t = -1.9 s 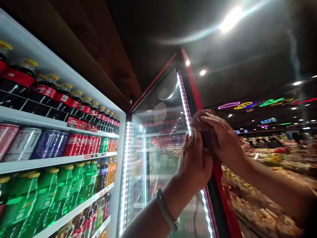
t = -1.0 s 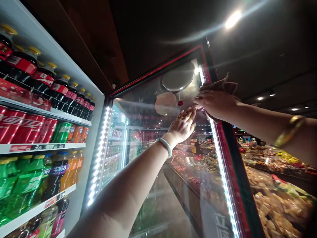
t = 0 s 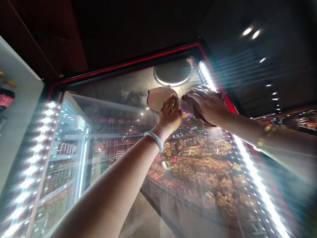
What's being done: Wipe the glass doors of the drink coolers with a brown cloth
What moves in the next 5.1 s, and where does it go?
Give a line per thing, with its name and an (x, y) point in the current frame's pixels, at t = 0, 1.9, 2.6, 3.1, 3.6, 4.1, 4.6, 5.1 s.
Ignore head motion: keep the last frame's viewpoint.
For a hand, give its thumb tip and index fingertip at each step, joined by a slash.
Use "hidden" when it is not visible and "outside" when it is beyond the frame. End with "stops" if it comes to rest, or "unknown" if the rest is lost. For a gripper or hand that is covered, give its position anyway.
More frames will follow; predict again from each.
brown cloth: (203, 106) hidden hidden (115, 135) (99, 133) (85, 138) (88, 149) (94, 156)
red-framed glass cooler door: (149, 165) (144, 174) (129, 173) (121, 178) (111, 178) (111, 180) (116, 197) (117, 201)
left hand: (179, 109)/(178, 96) (128, 124)/(131, 112) (105, 130)/(109, 118) (93, 136)/(98, 123) (77, 145)/(82, 132) (60, 159)/(65, 145) (62, 180)/(63, 164) (69, 184)/(67, 168)

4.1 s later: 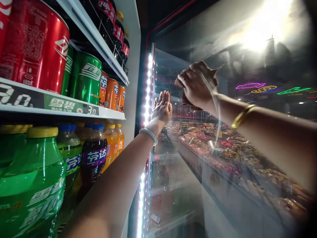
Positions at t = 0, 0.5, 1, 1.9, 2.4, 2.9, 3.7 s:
brown cloth: (199, 83) (211, 95) (224, 103) (244, 127) outside outside hidden
red-framed glass cooler door: (225, 139) (243, 159) (255, 165) (293, 165) outside outside outside
left hand: (169, 105)/(169, 93) (175, 124)/(172, 111) (186, 129)/(181, 114) (210, 146)/(205, 129) (262, 175)/(255, 150) outside unknown
right hand: (183, 88)/(177, 80) (194, 103)/(185, 93) (207, 113)/(197, 102) (222, 141)/(213, 123) (293, 185)/(285, 160) outside unknown

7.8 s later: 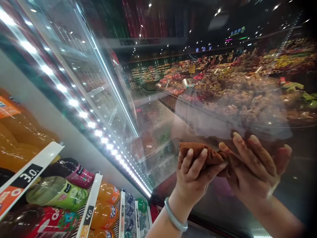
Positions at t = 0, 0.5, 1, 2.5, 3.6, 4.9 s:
brown cloth: (202, 157) (170, 145) (154, 149) (138, 158) (149, 176) (194, 194)
red-framed glass cooler door: (203, 99) (193, 72) (180, 82) (161, 118) (158, 134) (211, 161)
left hand: (211, 166)/(227, 161) (178, 161)/(181, 147) (160, 161)/(157, 147) (149, 166)/(139, 157) (155, 180)/(145, 171) (207, 204)/(200, 199)
right hand: (221, 157)/(219, 145) (200, 158)/(194, 147) (172, 159)/(162, 150) (170, 160)/(159, 157) (165, 186)/(153, 178) (220, 202)/(213, 198)

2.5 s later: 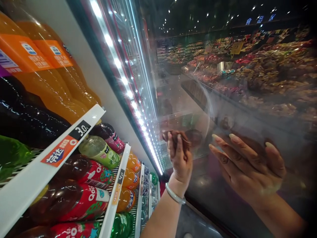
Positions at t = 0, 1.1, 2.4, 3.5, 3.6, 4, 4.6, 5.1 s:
brown cloth: (177, 140) (178, 161) (233, 198) outside outside outside hidden hidden
red-framed glass cooler door: (225, 96) (201, 119) (280, 171) outside outside outside outside outside
left hand: (186, 152)/(182, 139) (182, 166)/(175, 155) (248, 214)/(246, 208) outside outside outside unknown
right hand: (222, 153)/(213, 146) (199, 177)/(186, 164) (269, 220)/(269, 215) outside outside outside unknown

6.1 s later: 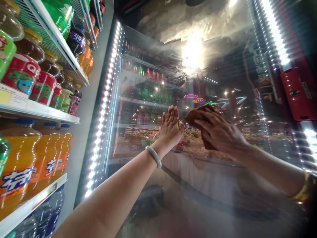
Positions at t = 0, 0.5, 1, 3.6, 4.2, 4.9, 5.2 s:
brown cloth: (204, 124) (192, 119) (176, 114) (216, 206) (174, 203) (171, 198) (157, 226)
red-framed glass cooler door: (188, 122) (189, 124) (189, 131) (181, 164) (168, 160) (152, 177) (149, 179)
left hand: (180, 121)/(177, 108) (165, 128)/(164, 115) (151, 136)/(151, 122) (178, 214)/(176, 190) (161, 215)/(160, 196) (144, 217)/(139, 202) (139, 219)/(133, 203)
right hand: (200, 124)/(193, 115) (186, 124)/(180, 115) (169, 122)/(164, 113) (209, 224)/(213, 205) (174, 220)/(167, 203) (168, 215)/(165, 195) (159, 233)/(148, 217)

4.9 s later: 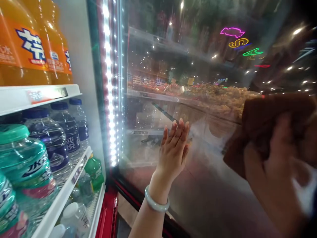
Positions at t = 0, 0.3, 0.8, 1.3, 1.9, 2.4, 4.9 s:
brown cloth: (270, 129) (219, 157) (204, 142) (187, 112) (149, 133) (140, 137) hidden
red-framed glass cooler door: (213, 99) (208, 101) (182, 108) (175, 105) (175, 110) (181, 112) (281, 142)
left hand: (186, 144)/(188, 127) (178, 144)/(177, 127) (163, 141)/(157, 126) (153, 139)/(144, 125) (146, 139)/(139, 125) (134, 143)/(129, 129) (278, 192)/(291, 173)
right hand: (234, 149)/(266, 122) (211, 162)/(212, 145) (191, 149)/(188, 131) (181, 131)/(174, 113) (155, 138)/(144, 126) (142, 147)/(132, 137) unknown

